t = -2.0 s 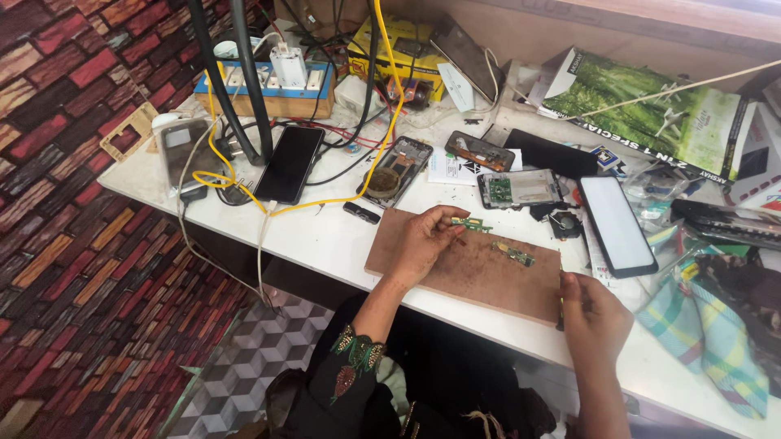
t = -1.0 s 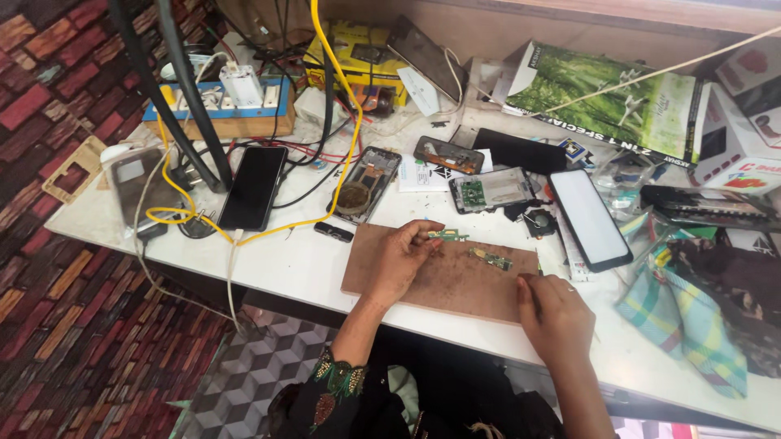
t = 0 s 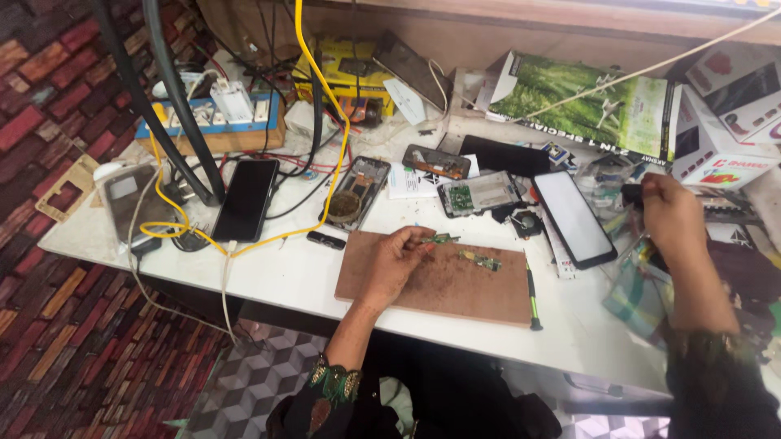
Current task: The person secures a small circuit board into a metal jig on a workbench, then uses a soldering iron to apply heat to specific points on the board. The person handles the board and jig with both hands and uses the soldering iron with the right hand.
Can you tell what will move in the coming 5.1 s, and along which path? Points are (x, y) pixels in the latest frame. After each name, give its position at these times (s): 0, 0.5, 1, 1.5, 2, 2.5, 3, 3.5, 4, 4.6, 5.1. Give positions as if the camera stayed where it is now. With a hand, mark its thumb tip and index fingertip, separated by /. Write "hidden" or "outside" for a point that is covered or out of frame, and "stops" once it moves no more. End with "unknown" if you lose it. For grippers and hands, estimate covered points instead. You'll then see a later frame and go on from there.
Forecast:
small green circuit board: (439, 239) (443, 228) (438, 222) (437, 218) (436, 223) (439, 223) (440, 223) (437, 225) stops
metal circuit board jig: hidden hidden hidden hidden hidden (590, 162) (590, 157) (653, 149) (683, 162) (721, 149) (666, 227)
phone with white screen: (574, 218) (574, 218) (574, 218) (574, 218) (574, 218) (573, 208) (561, 212) (546, 219) stops
white cable: hidden hidden hidden hidden hidden hidden (574, 144) (616, 154) (644, 170) (630, 150) (614, 176)
left hand: (430, 246)/(434, 236) (432, 238)/(437, 226) (427, 231)/(432, 220) (426, 228)/(431, 217) (425, 232)/(430, 221) (428, 232)/(433, 222) (428, 233)/(433, 222) (426, 234)/(430, 224) (422, 234)/(427, 223) stops
right hand: (648, 180)/(644, 173) (594, 167)/(595, 152) (584, 157)/(576, 151) (590, 146)/(577, 143) (588, 161)/(573, 148) (601, 160)/(583, 143) (611, 150)/(603, 141) (682, 144)/(677, 134) (683, 147)/(681, 145) (690, 198)/(684, 195) (672, 208)/(662, 203)

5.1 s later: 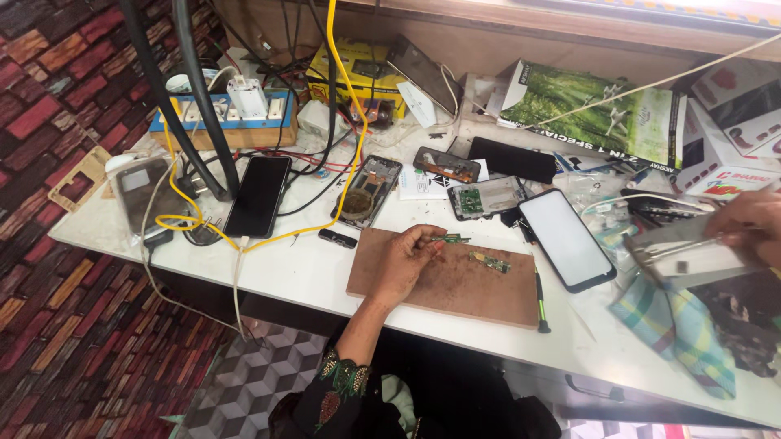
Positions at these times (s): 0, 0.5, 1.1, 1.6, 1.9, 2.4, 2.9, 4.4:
small green circuit board: (451, 238) (424, 219) (418, 217) (405, 212) (407, 213) (409, 211) stops
metal circuit board jig: (689, 254) (491, 270) (432, 277) (423, 277) (422, 278) (423, 269) (423, 267) (435, 290)
left hand: (439, 246)/(444, 237) (415, 227)/(417, 218) (410, 225)/(410, 217) (397, 221)/(399, 215) (400, 220)/(401, 214) stops
right hand: (696, 235)/(686, 229) (522, 276)/(519, 268) (457, 278)/(453, 266) (414, 286)/(418, 258) (413, 276)/(418, 260) (420, 293)/(425, 278) (428, 286)/(431, 275) (565, 243)/(560, 238)

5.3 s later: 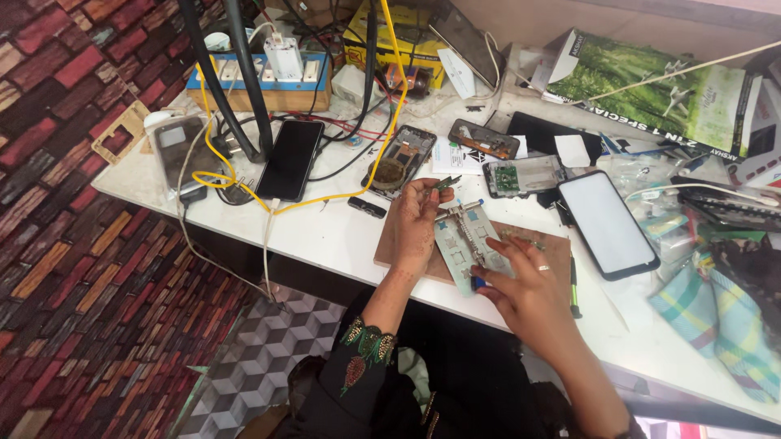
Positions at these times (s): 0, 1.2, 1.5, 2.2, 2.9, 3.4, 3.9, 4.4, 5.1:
small green circuit board: (447, 183) (447, 184) (447, 185) (448, 186) (446, 187) (446, 187) (447, 186) (446, 188) (430, 183)
metal circuit board jig: (471, 248) (471, 248) (471, 248) (471, 248) (471, 248) (471, 248) (470, 253) (484, 261) (479, 256)
small blue connector piece: (478, 282) (518, 244) (537, 233) (519, 217) stops
left hand: (439, 193)/(440, 187) (438, 196)/(439, 188) (438, 196)/(440, 188) (439, 195)/(440, 189) (438, 196)/(439, 190) (439, 197)/(439, 190) (438, 196)/(439, 190) (437, 194)/(440, 188) (419, 192)/(426, 187)
right hand: (482, 293)/(476, 271) (537, 246)/(529, 232) (563, 258)/(560, 228) (557, 217)/(553, 207) (462, 239)/(458, 231) (524, 219)/(522, 207) (481, 287)/(493, 278) (526, 275)/(519, 265) (526, 265)/(522, 261)

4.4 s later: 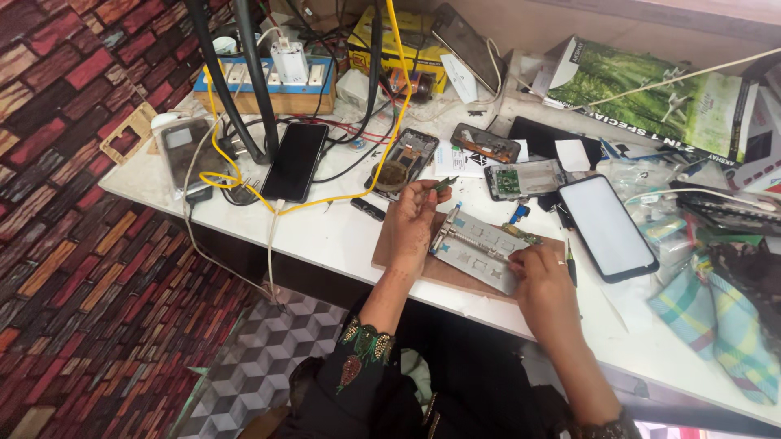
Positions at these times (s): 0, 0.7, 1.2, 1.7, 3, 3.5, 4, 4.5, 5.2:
small green circuit board: (444, 184) (429, 180) (431, 179) (434, 179) (466, 233) (466, 234) (467, 234) (465, 235) (462, 226)
metal circuit board jig: (480, 250) (477, 247) (472, 244) (470, 248) (481, 253) (481, 253) (482, 252) (483, 253) (463, 254)
left hand: (436, 190)/(439, 185) (418, 189)/(425, 183) (420, 188)/(426, 182) (422, 189)/(427, 183) (462, 240)/(464, 226) (463, 241)/(463, 229) (458, 230)/(455, 236) (457, 231)/(453, 236) (458, 242)/(457, 235)
right hand: (522, 269)/(515, 259) (522, 260)/(518, 255) (487, 258)/(492, 240) (497, 258)/(485, 244) (518, 247)/(517, 240) (517, 250)/(516, 243) (516, 249)/(516, 245) (522, 249)/(521, 244) (470, 235)/(467, 224)

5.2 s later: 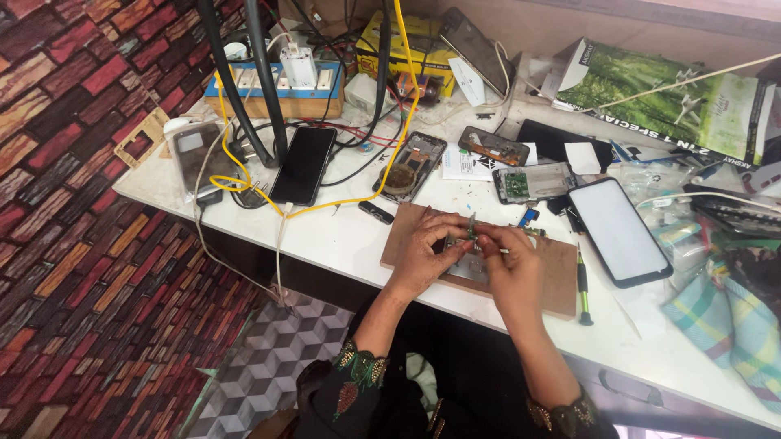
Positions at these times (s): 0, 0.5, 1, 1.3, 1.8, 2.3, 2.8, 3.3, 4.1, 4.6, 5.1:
small green circuit board: (472, 230) (487, 231) (497, 247) (526, 230) (529, 231) (480, 243) (463, 227) (461, 229) (472, 240) (487, 247) (480, 234)
metal circuit board jig: (473, 260) (475, 257) (475, 256) (491, 256) (492, 255) (478, 260) (488, 253) stops
left hand: (468, 247)/(467, 240) (449, 231)/(462, 229) (453, 256)/(448, 217) (463, 258)/(459, 228) (465, 251)/(466, 235) (471, 249)/(472, 230) (453, 233)/(454, 220) (451, 234)/(451, 221) (460, 243)/(461, 230) (481, 252)/(480, 240) (471, 240)/(470, 228)
right hand: (480, 240)/(477, 229) (483, 241)/(487, 220) (483, 251)/(481, 228) (524, 236)/(532, 216) (528, 235)/(538, 215) (479, 256)/(502, 216) (504, 248)/(538, 235) (522, 256)/(535, 244) (533, 270)/(530, 257) (521, 271)/(521, 255) (520, 271)/(520, 256)

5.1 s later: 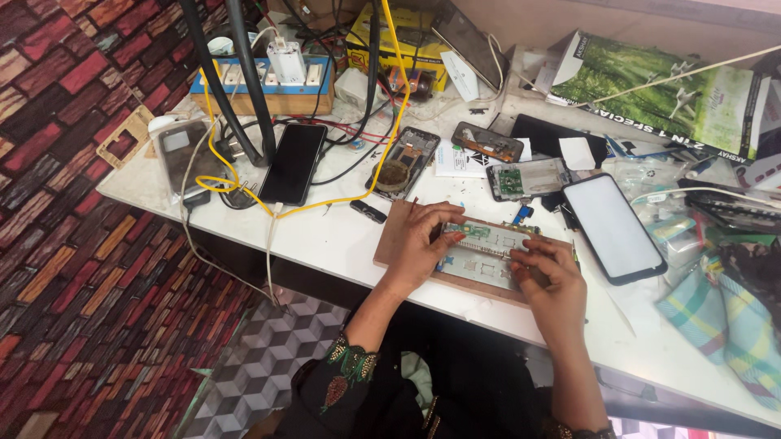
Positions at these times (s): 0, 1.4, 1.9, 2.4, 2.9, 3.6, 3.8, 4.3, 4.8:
small green circuit board: (473, 230) (482, 238) (512, 252) (524, 247) (528, 251) (529, 250) (531, 249) (502, 248) (501, 258)
metal circuit board jig: (483, 255) (492, 256) (501, 268) (505, 260) (505, 259) (500, 259) (499, 261) (488, 261) (483, 262)
left hand: (464, 237)/(463, 225) (474, 241)/(473, 230) (504, 257)/(507, 244) (495, 269)/(494, 241) (494, 260)/(492, 248) (489, 259)/(488, 249) (483, 261)/(480, 251) (474, 260)/(467, 249) (471, 260)/(465, 249)
right hand: (514, 268)/(515, 252) (540, 248)/(537, 237) (520, 270)/(520, 244) (524, 260)/(527, 232) (523, 266)/(526, 243) (525, 262)/(526, 242) (531, 256)/(533, 237) (499, 260)/(498, 240) (495, 268)/(494, 250)

